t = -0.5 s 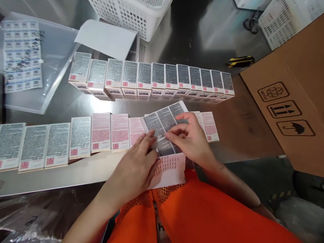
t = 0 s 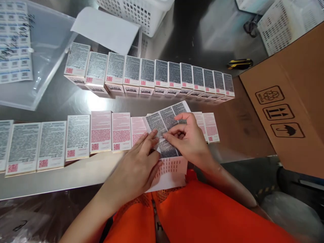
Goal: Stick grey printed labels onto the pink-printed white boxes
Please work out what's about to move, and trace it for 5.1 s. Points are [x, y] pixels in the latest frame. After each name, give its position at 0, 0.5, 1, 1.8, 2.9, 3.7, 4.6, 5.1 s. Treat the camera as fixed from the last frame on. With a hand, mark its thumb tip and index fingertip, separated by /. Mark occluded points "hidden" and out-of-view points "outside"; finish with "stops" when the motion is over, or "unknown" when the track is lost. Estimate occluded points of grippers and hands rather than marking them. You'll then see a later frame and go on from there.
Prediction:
sheet of grey printed labels: [170, 130] [171, 131] [177, 139] [171, 135] [177, 133] [178, 137] [187, 148] [203, 151]
white sheet of small date stickers: [166, 173] [164, 175] [164, 174] [164, 176] [158, 185] [159, 184] [26, 92] outside
left hand: [157, 161]/[159, 161] [156, 161]/[158, 162] [156, 161]/[158, 163] [157, 160]/[158, 162] [157, 162]/[157, 167] [156, 162]/[157, 168] outside outside
right hand: [165, 135]/[175, 121] [164, 137]/[174, 123] [181, 125]/[182, 127] [178, 128]/[180, 132] [184, 150]/[183, 157] [189, 121]/[191, 128] [194, 119]/[200, 111] [219, 124]/[218, 115]

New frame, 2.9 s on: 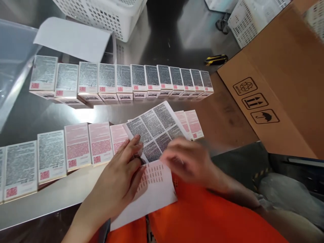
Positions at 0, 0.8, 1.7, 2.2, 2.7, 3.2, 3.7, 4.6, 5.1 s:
sheet of grey printed labels: [158, 135] [162, 138] [171, 148] [184, 150] [214, 133] [166, 77] [161, 100] [148, 101] [152, 153]
white sheet of small date stickers: [148, 190] [147, 191] [5, 114] outside outside hidden hidden outside outside
left hand: [141, 167]/[142, 172] [141, 168]/[141, 174] outside unknown
right hand: [164, 151]/[165, 158] [171, 121]/[173, 127] [174, 119]/[180, 109] [194, 121]/[195, 112] [241, 89]/[248, 78] [209, 43]/[198, 48] [193, 103]/[188, 98] [184, 129]/[181, 104] [188, 113]/[198, 115]

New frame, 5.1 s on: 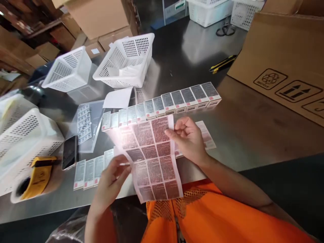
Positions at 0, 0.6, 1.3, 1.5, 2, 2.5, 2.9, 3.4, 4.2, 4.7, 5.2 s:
sheet of grey printed labels: [151, 159] [130, 199] [91, 235] [105, 209] [104, 206] [104, 209] [104, 211] [103, 207] [91, 196] [84, 189] [90, 188]
grey printed label: hidden hidden hidden hidden hidden hidden hidden hidden [107, 154] [115, 155] [120, 153]
left hand: [129, 168]/[126, 157] [120, 187]/[123, 186] [92, 200]/[94, 201] [99, 192]/[103, 189] [98, 188]/[105, 183] [98, 189]/[104, 185] [97, 187]/[102, 193] [85, 186]/[87, 187] [97, 165]/[107, 164] [113, 162]/[114, 175] [118, 161]/[119, 171]
right hand: [167, 131]/[177, 130] [137, 183]/[136, 183] [103, 191]/[96, 190] [112, 179]/[101, 182] [108, 179]/[100, 182] [105, 183]/[100, 189] [102, 192]/[101, 196] unknown

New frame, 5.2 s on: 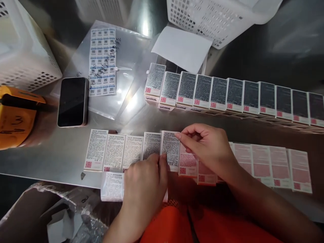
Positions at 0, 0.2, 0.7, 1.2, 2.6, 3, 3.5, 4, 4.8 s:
sheet of grey printed labels: [116, 187] [117, 185] [118, 185] [118, 185] outside outside outside outside [154, 226]
left hand: [161, 156]/[158, 170] [161, 155]/[158, 170] [162, 156]/[158, 171] [162, 156]/[157, 171] [164, 227]/[155, 213] outside/[131, 223] outside outside/[161, 232] [164, 211]/[159, 198]
right hand: [176, 133]/[181, 139] [176, 133]/[181, 139] [176, 132]/[181, 138] [177, 132]/[180, 137] outside/[183, 231] [196, 229]/[187, 242] outside outside/[195, 219] outside

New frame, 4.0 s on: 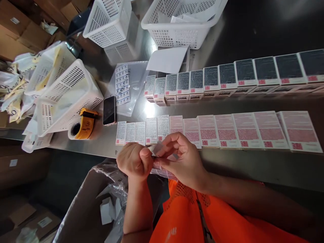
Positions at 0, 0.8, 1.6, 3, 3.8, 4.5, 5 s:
sheet of grey printed labels: [159, 168] [149, 161] [143, 168] [144, 152] [144, 151] [144, 157] [168, 166]
grey printed label: hidden hidden [157, 169] [176, 124] [175, 124] [177, 126] [178, 125]
left hand: [144, 147]/[148, 156] [154, 154]/[156, 154] [127, 149]/[130, 153] [173, 133]/[171, 146] [172, 134]/[171, 145] [175, 135]/[169, 146] [162, 136]/[157, 153]
right hand: [155, 161]/[162, 145] [151, 169]/[152, 175] [173, 175]/[171, 186] [181, 115]/[186, 106] [180, 116]/[186, 107] [182, 117]/[185, 105] [171, 155]/[169, 131]

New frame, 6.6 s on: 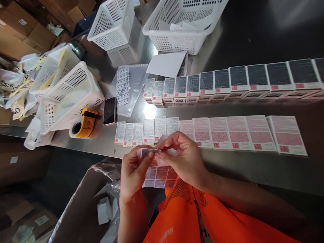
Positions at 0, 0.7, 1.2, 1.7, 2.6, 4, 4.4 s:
sheet of grey printed labels: [158, 170] [160, 168] [161, 167] [161, 165] [162, 165] [153, 164] [174, 171]
grey printed label: hidden hidden hidden hidden hidden [177, 181] [190, 131]
left hand: [153, 153]/[146, 165] [153, 154]/[152, 160] [154, 154]/[155, 150] [153, 152]/[153, 153] [153, 150]/[152, 154] [133, 142]/[133, 150] [181, 140]/[181, 147]
right hand: [158, 155]/[165, 149] [158, 153]/[158, 146] [163, 154]/[163, 150] [160, 151]/[158, 147] [163, 149]/[161, 148] [185, 180]/[187, 182] [193, 128]/[202, 122]

